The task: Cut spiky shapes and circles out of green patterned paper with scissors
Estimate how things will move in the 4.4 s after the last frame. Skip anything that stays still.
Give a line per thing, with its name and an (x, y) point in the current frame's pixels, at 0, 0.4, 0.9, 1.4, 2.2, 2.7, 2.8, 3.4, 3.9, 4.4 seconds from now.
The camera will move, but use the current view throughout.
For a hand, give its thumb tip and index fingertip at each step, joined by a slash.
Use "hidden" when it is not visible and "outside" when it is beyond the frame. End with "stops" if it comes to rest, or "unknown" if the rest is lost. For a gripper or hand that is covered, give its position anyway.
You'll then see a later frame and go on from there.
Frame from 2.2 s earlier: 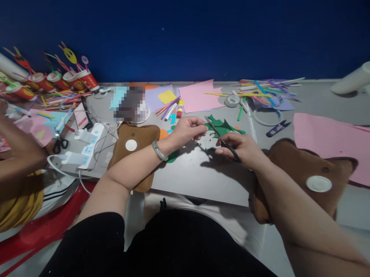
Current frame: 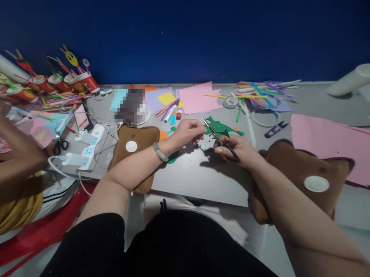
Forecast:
black-handled scissors: (220, 141) (229, 134) (237, 130) (236, 130) (218, 141) (218, 141) (218, 141) (218, 140) (221, 138) (232, 131)
small green paper cutout: (208, 130) (209, 131) (214, 138) (214, 138) (209, 128) (209, 129) (209, 129) (209, 129) (208, 129) (212, 138)
left hand: (206, 130)/(201, 133) (208, 129)/(204, 135) (212, 137)/(209, 141) (220, 142)/(210, 141) (209, 130)/(204, 129) (210, 132)/(204, 131) (210, 132)/(204, 131) (210, 132)/(204, 131) (206, 126)/(202, 130) (211, 134)/(209, 138)
right hand: (208, 151)/(217, 149) (211, 144)/(222, 139) (211, 141)/(225, 131) (211, 143)/(224, 131) (207, 153)/(213, 144) (206, 152)/(213, 145) (206, 152)/(213, 145) (207, 152)/(214, 145) (207, 146)/(216, 142) (209, 142)/(222, 132)

